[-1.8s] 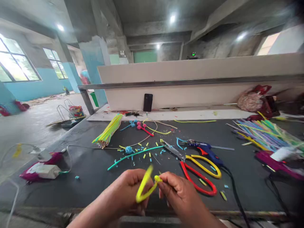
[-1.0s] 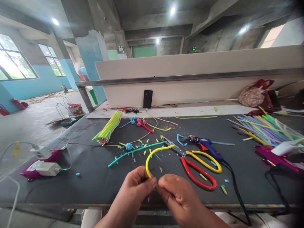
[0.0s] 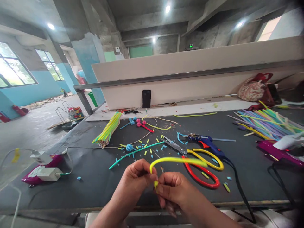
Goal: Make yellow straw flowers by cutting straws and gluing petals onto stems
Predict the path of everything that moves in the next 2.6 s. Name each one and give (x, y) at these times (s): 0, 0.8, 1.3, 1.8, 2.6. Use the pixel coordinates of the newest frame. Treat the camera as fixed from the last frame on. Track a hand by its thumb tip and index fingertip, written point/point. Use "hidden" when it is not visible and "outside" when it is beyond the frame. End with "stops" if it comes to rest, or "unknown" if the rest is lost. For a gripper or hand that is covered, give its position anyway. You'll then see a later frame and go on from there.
yellow pipe cleaner with coiled tip: (164, 160) (148, 155) (147, 151) (169, 176) (155, 197)
left hand: (158, 175)/(153, 177) (153, 175)/(150, 176) (152, 174)/(148, 177) (146, 165)/(145, 159) (159, 187)/(158, 187)
right hand: (154, 185)/(160, 195) (153, 186)/(154, 198) (155, 185)/(157, 192) (155, 181)/(161, 190) (165, 172)/(159, 167)

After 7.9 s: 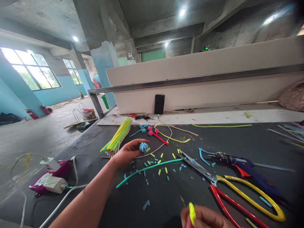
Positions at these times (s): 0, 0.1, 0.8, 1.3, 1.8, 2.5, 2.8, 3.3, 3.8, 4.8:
yellow pipe cleaner with coiled tip: hidden hidden (161, 176) (160, 179) (162, 179) (163, 182) (163, 182) (170, 177) (173, 172) (159, 194)
blue pipe cleaner flower with short stem: (143, 148) (146, 150) (154, 157) (154, 157) (154, 157) (144, 148) (143, 149) stops
left hand: (145, 153)/(148, 143) (147, 155)/(150, 145) (153, 161)/(157, 152) (154, 162)/(156, 154) (154, 161)/(156, 154) (140, 153)/(146, 144) (137, 150)/(144, 145) (166, 162)/(167, 159) (174, 162)/(171, 162) (172, 165)/(171, 171)

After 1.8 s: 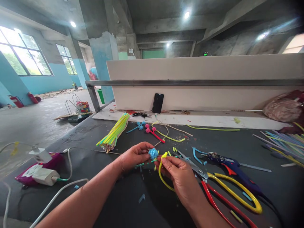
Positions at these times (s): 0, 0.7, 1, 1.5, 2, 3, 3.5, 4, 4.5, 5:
yellow pipe cleaner with coiled tip: (161, 174) (161, 177) (161, 177) (168, 172) (171, 168) (157, 187) (159, 189) (161, 188) (170, 190) (169, 193)
blue pipe cleaner flower with short stem: (153, 153) (141, 144) stops
left hand: (153, 157)/(154, 150) (138, 149)/(144, 140) (134, 146)/(142, 141) (165, 158)/(165, 156) (173, 158)/(170, 159) (171, 161)/(169, 167) (175, 166)/(168, 181) (169, 162)/(168, 170) (176, 169)/(175, 180) (173, 165)/(176, 173)
right hand: (162, 158)/(157, 157) (159, 161)/(156, 164) (159, 161)/(157, 166) (169, 156)/(166, 159) (170, 157)/(168, 154) (174, 155)/(172, 158) (172, 158)/(171, 168) (167, 158)/(164, 159) (171, 159)/(170, 164) (178, 156)/(178, 158)

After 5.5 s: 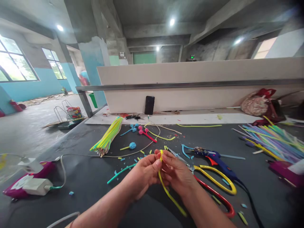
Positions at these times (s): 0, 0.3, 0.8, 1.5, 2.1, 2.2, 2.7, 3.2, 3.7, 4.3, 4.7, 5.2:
yellow pipe cleaner with coiled tip: (163, 185) (151, 192) (143, 177) (147, 177) (152, 185) (156, 189) (163, 200) (174, 186) (173, 194) (157, 185) stops
blue hot glue gun: (214, 157) (214, 157) (216, 160) (228, 148) (211, 151) (211, 155) (194, 159) (195, 160) (195, 162) (210, 160) (203, 165) (202, 166)
left hand: (164, 161)/(167, 167) (166, 160)/(162, 166) (149, 147)/(145, 149) (156, 154)/(153, 156) (165, 162)/(163, 166) (172, 167)/(168, 173) (183, 175)/(185, 187) (181, 182)/(174, 190) (183, 185)/(183, 199) (164, 156)/(161, 161) (162, 153)/(160, 160) (164, 155)/(160, 161)
right hand: (163, 156)/(163, 154) (163, 154)/(161, 151) (214, 145)/(213, 143) (229, 151)/(225, 151) (210, 158)/(208, 154) (201, 161)/(200, 156) (184, 169)/(190, 163) (184, 167)/(190, 159) (185, 169)/(191, 162) (203, 167)/(203, 168) (197, 172)/(190, 170) (197, 172)/(191, 166)

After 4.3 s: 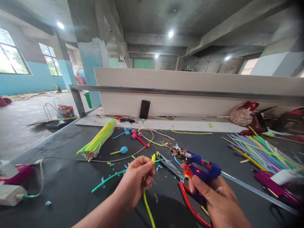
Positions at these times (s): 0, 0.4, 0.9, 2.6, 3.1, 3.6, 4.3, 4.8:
yellow pipe cleaner with coiled tip: (145, 193) (145, 191) (145, 191) (151, 195) stops
blue hot glue gun: (199, 167) (192, 172) (191, 172) hidden (213, 164) stops
left hand: (154, 161)/(151, 167) (153, 158)/(150, 165) (155, 160)/(150, 167) (155, 171)/(156, 171) (89, 140)/(88, 137) (93, 148)/(92, 144) unknown
right hand: (192, 174)/(192, 175) (186, 179)/(180, 177) (186, 179)/(181, 173) unknown

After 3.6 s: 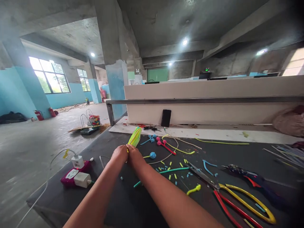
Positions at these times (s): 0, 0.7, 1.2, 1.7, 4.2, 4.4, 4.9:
straight yellow pipe cleaner: hidden hidden (94, 179) (155, 139) (171, 166) stops
scissors with red and yellow handles: (227, 195) (227, 195) (227, 195) (227, 195) (209, 184) stops
right hand: (124, 153)/(124, 147) (126, 156)/(127, 151) (114, 190)/(116, 191) outside/(160, 211) (200, 178)/(201, 191) (200, 178)/(202, 190) unknown

